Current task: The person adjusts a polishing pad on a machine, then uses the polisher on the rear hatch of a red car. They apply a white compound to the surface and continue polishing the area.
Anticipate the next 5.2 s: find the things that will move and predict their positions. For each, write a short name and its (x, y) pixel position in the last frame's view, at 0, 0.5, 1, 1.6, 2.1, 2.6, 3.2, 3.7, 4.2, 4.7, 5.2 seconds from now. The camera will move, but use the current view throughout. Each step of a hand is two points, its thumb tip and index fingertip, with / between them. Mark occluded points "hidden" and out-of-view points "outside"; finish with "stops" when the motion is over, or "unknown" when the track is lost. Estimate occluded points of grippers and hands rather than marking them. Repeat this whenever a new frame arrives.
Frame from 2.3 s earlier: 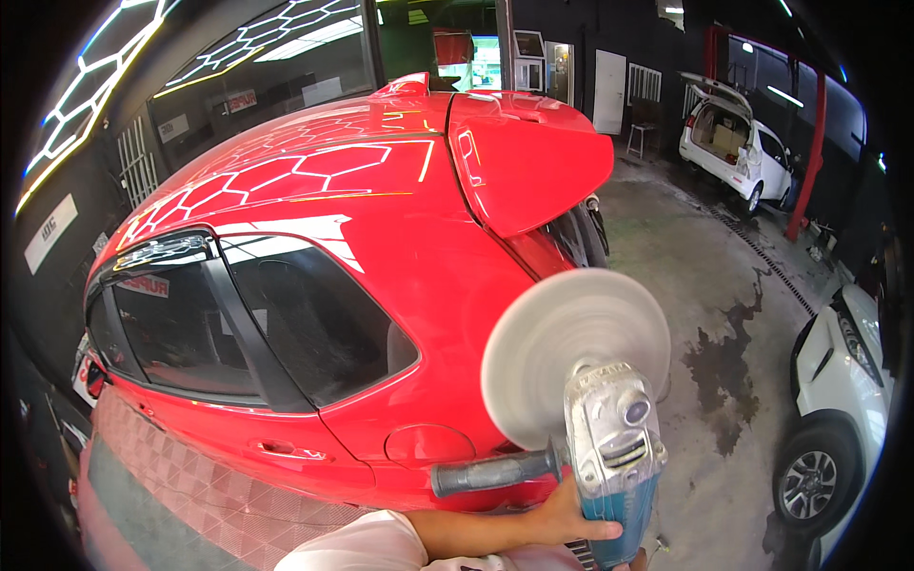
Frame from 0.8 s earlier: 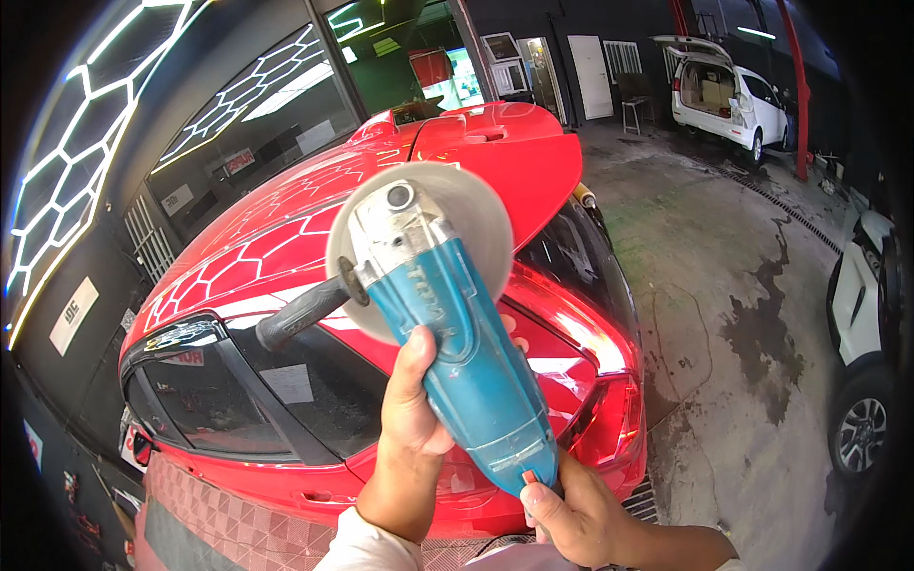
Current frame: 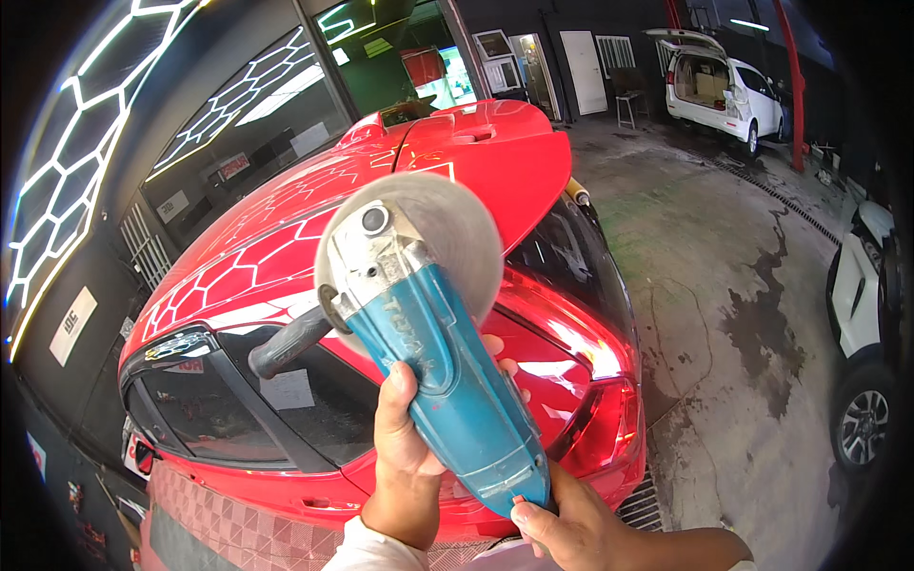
teal rotary polisher with pad: (421, 335) (390, 346) (595, 361) (379, 327) (504, 413) (431, 336) (564, 125) (417, 106) (575, 103) (486, 93) (530, 81)
left hand: (373, 363)/(467, 320) (357, 385)/(440, 334) (609, 447)/(616, 402) (341, 360)/(426, 311) (520, 486)/(549, 413) (421, 378)/(493, 332) (583, 72)/(614, 91) (391, 60)/(460, 54) (578, 51)/(614, 73) (464, 34)/(528, 37) (490, 25)/(560, 45)
right hand: (512, 507)/(500, 465) (500, 504)/(486, 471) (623, 508)/(605, 524) (475, 478)/(480, 462) (580, 534)/(565, 501) (555, 511)/(539, 474) (792, 105)/(803, 231) outside/(638, 100) (768, 73)/(792, 206) outside/(764, 102) outside/(763, 84)

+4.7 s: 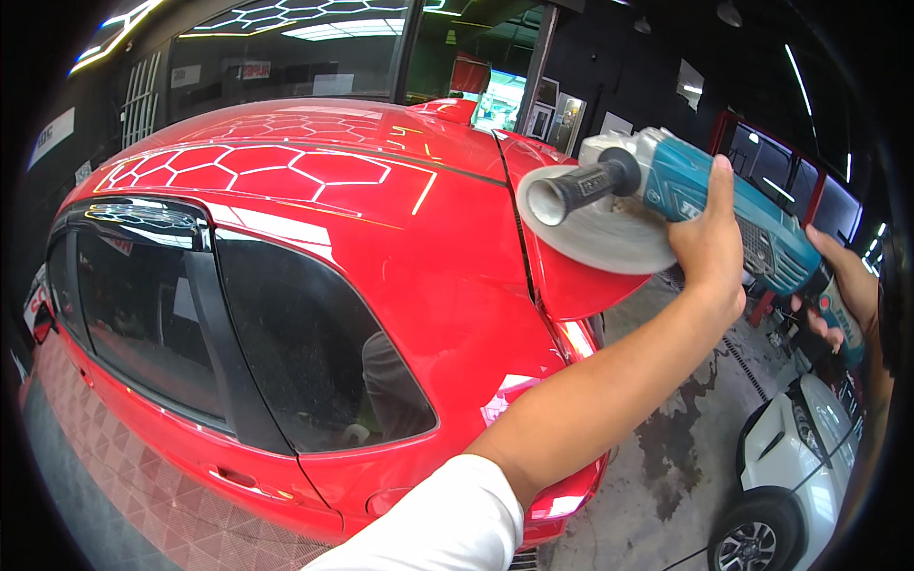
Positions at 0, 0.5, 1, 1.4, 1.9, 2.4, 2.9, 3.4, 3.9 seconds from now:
teal rotary polisher with pad: (678, 193) (714, 212) (670, 176) (667, 176) (700, 199) (671, 181) (706, 204) (671, 177) (728, 222)
left hand: (724, 162)/(728, 181) (750, 181)/(744, 204) (696, 137)/(701, 159) (702, 138)/(701, 163) (728, 168)/(720, 190) (700, 148)/(700, 167) (738, 180)/(728, 196) (697, 140)/(705, 159) (765, 201)/(763, 214)
right hand: (823, 225)/(822, 315) (827, 214)/(829, 309) (795, 173)/(817, 269) (801, 183)/(820, 275) (822, 213)/(821, 299) (807, 196)/(802, 273) (829, 229)/(829, 311) (799, 192)/(810, 275) (830, 250)/(825, 320)

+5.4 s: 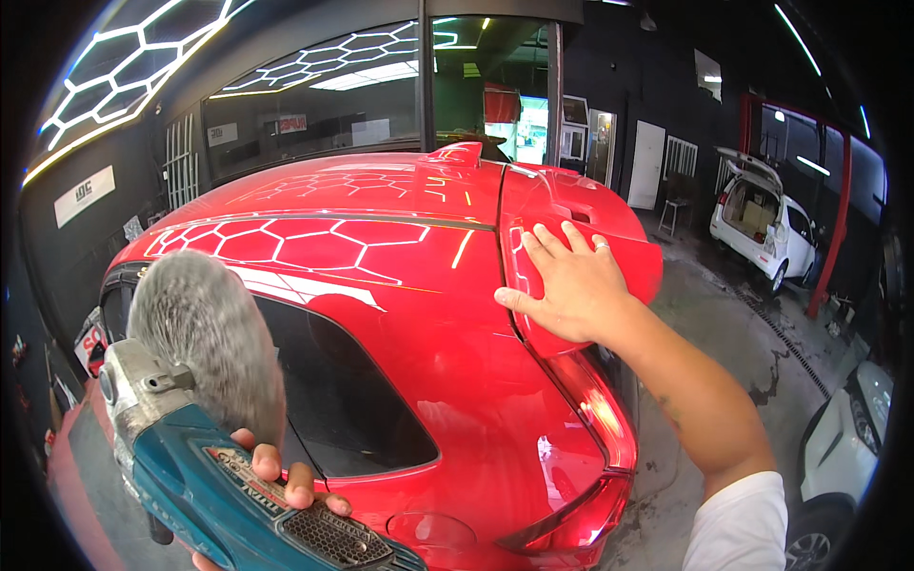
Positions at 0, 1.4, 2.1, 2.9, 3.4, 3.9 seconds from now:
teal rotary polisher with pad: (200, 450) (194, 434) (177, 428) (160, 490) outside outside
left hand: (206, 557)/(242, 422) (193, 477)/(230, 412) (193, 555)/(219, 415) outside/(181, 457) outside/(188, 516) unknown
right hand: (504, 294)/(538, 232) (509, 288)/(553, 233) (515, 288)/(549, 234) (517, 267)/(519, 228) (544, 424)/(535, 362) (582, 495)/(607, 495)

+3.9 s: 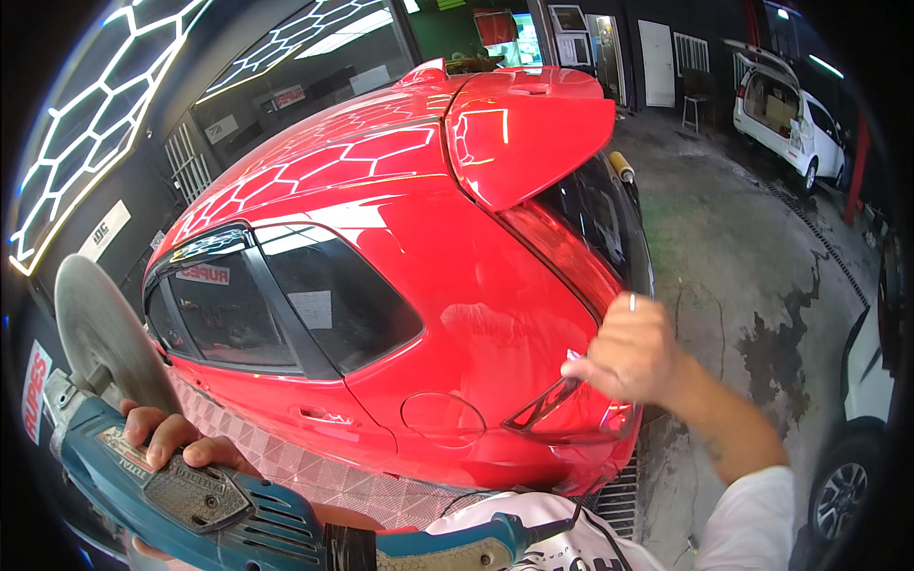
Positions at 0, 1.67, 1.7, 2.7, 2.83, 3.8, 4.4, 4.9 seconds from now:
black power cord: (583, 502) (541, 506) (540, 507) outside outside (721, 479) (730, 449) (732, 483)
right hand: (582, 359)/(616, 360) (655, 540)/(655, 549) (657, 540)/(657, 550) outside outside (766, 564)/(764, 566) (799, 500)/(794, 511) (802, 476)/(800, 474)

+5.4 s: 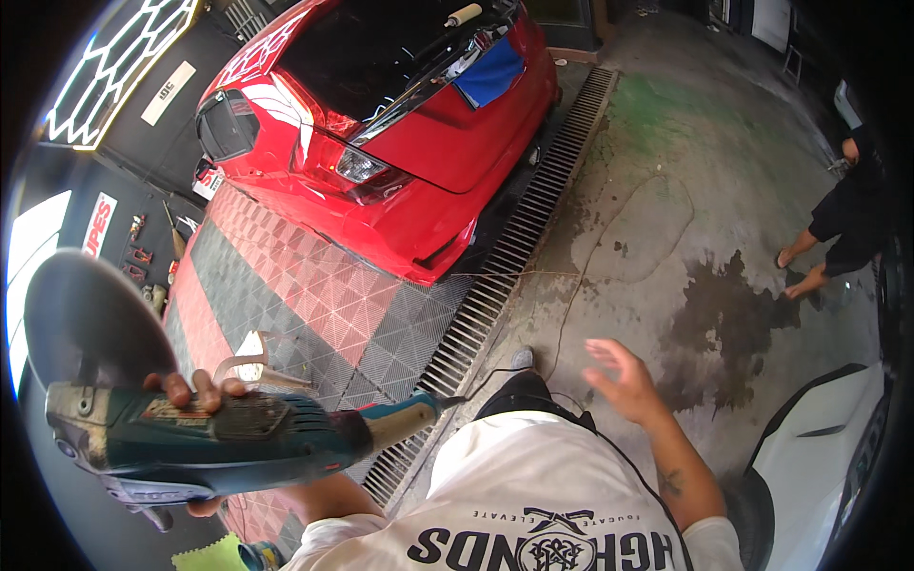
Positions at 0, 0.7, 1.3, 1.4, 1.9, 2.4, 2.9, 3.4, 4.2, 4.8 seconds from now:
teal rotary polisher with pad: (200, 435) (296, 162) (365, 246) (391, 254) (440, 268) (458, 279) (459, 337) (439, 379) (445, 360) (459, 272)
polishing compound squeeze bottle: (464, 16) (464, 16) (464, 16) (464, 16) (456, 24) (447, 71) (407, 131) (417, 128) (453, 148) (451, 38)
left hand: (209, 531)/(149, 372) (228, 267)/(257, 177) (377, 311)/(369, 303) (413, 275)/(406, 278) (475, 265)/(481, 268) (491, 271)/(499, 274) (490, 330)/(496, 334) (469, 373)/(475, 378) (477, 355)/(481, 361) (496, 266)/(504, 268)
right hand: (584, 381)/(588, 346) (440, 171)/(437, 143) (457, 175)/(433, 169) (461, 142)/(435, 142) (469, 18)/(447, 15) (453, 63)/(437, 61) (417, 128)/(405, 118) (428, 127)/(414, 117) (464, 148)/(451, 138) (459, 41)/(449, 26)

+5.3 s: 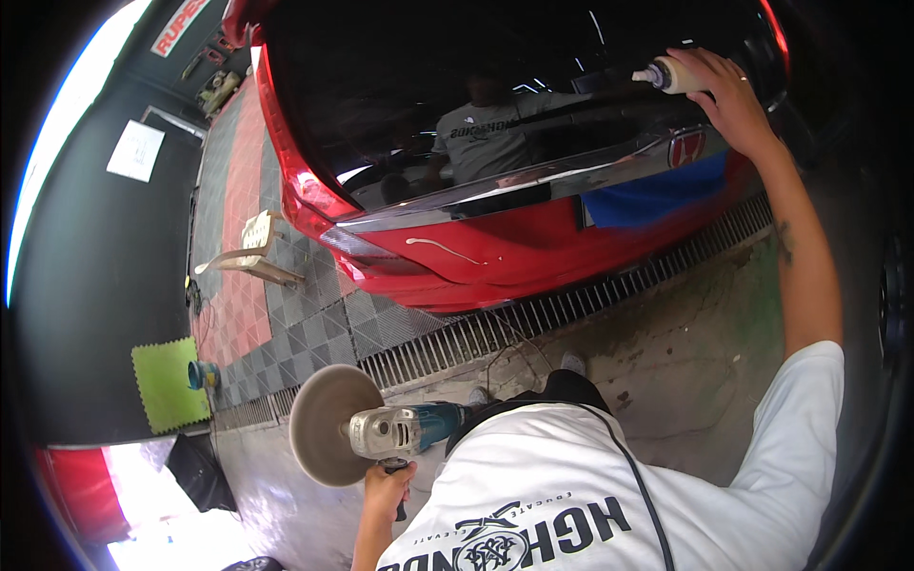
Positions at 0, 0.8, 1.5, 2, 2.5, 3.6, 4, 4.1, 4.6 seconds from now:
teal rotary polisher with pad: (388, 430) (419, 398) (548, 340) (511, 306) (513, 300) (483, 302) (469, 299) (478, 298) (554, 303)
left hand: (415, 465)/(410, 474) (404, 435)/(396, 431) (510, 398)/(505, 365) (507, 365)/(486, 332) (502, 360)/(488, 326) (500, 357)/(482, 331) (500, 349)/(483, 328) (502, 351)/(486, 329) (528, 361)/(510, 328)
right hand: (701, 88)/(675, 46) (439, 443)/(460, 386) (525, 368)/(544, 342) (489, 346)/(512, 312) (493, 339)/(521, 310) (470, 345)/(502, 310) (473, 343)/(505, 300) (480, 344)/(513, 303) (536, 336)/(559, 310)

